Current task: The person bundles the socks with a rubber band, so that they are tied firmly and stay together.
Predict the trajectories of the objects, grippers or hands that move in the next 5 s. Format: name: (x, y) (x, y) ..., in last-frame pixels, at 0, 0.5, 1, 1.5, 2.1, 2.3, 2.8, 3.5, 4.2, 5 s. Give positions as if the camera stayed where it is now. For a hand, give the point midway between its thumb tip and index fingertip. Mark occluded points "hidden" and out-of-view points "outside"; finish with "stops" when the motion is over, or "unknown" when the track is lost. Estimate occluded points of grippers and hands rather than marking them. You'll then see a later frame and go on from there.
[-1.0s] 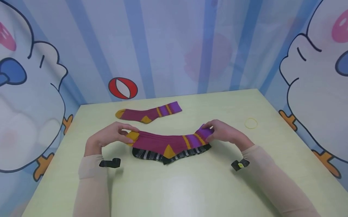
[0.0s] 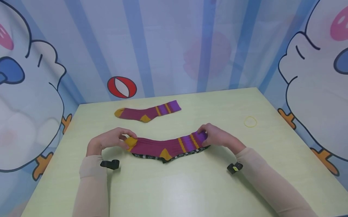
left hand: (137, 140) (137, 141) (136, 142) (137, 142) (139, 143) (139, 144) (139, 144) (139, 144) (139, 138) (125, 115)
right hand: (197, 137) (198, 135) (198, 137) (198, 136) (199, 136) (198, 136) (199, 136) (199, 136) (196, 134) (176, 109)

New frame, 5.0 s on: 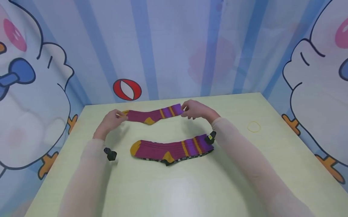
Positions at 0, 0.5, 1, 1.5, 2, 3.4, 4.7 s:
maroon sock with purple and yellow stripes: (150, 116) (149, 116) (149, 117) (149, 116) (149, 118) (147, 119) (163, 122)
left hand: (129, 116) (125, 110) (125, 109) (126, 109) (129, 113) (128, 112) (141, 108)
right hand: (180, 112) (178, 109) (174, 106) (172, 112) (177, 113) (177, 111) (192, 112)

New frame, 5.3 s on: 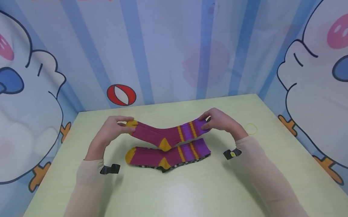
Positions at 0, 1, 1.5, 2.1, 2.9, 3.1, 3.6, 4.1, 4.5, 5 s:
maroon sock with purple and yellow stripes: (165, 136) (167, 153) (164, 155) stops
left hand: (137, 123) (140, 141) (137, 148) (136, 150) (137, 150) (138, 150) (138, 150) (138, 151) (141, 150) (140, 149)
right hand: (198, 123) (202, 138) (199, 141) (198, 144) stops

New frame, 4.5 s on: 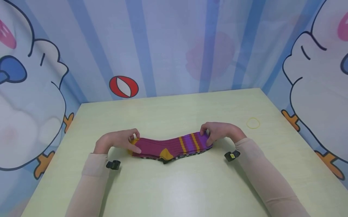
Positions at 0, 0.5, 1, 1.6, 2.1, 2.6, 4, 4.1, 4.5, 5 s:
maroon sock with purple and yellow stripes: (166, 148) (166, 148) (161, 148) (161, 148) (161, 148) (162, 145) (159, 147) stops
black and white striped socks: (165, 162) (165, 162) (165, 162) (165, 162) (165, 162) (187, 155) (205, 144) stops
yellow rubber band: (253, 123) (253, 123) (253, 123) (253, 123) hidden hidden hidden hidden (241, 123) (241, 122)
left hand: (143, 142) (142, 142) (161, 131) (186, 134) (195, 142) (200, 144) (198, 144) stops
right hand: (202, 138) (201, 138) (209, 127) (223, 120) (234, 119) (242, 122) (243, 123) (242, 122) (238, 121) (234, 118)

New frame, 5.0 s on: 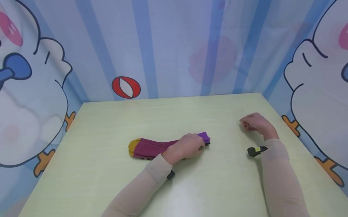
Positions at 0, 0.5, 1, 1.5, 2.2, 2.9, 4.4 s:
maroon sock with purple and yellow stripes: (164, 147) (164, 147) (165, 142) (164, 140) (160, 139) (161, 137) (156, 136)
black and white striped socks: (207, 144) (208, 145) (208, 144) (204, 137) (201, 133) (193, 145) (170, 151)
yellow rubber band: (243, 125) (244, 123) (243, 123) (239, 122) (214, 127) (202, 131) (196, 135)
left hand: (197, 147) (199, 145) (198, 142) (197, 137) (194, 136) (195, 138) (192, 135)
right hand: (235, 122) (236, 115) (234, 116) (228, 116) (207, 121) (197, 122) (193, 129)

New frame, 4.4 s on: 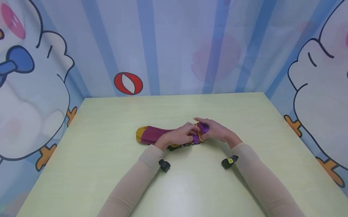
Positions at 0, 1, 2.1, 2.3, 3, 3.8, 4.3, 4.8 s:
yellow rubber band: (199, 133) (199, 132) hidden hidden hidden (197, 131) (206, 136) (215, 139)
left hand: (194, 133) (194, 135) (192, 118) (192, 118) (190, 122) (189, 122) (187, 123) (186, 123)
right hand: (195, 127) (197, 127) (199, 117) (199, 117) (196, 122) (195, 132) (205, 138) (213, 139)

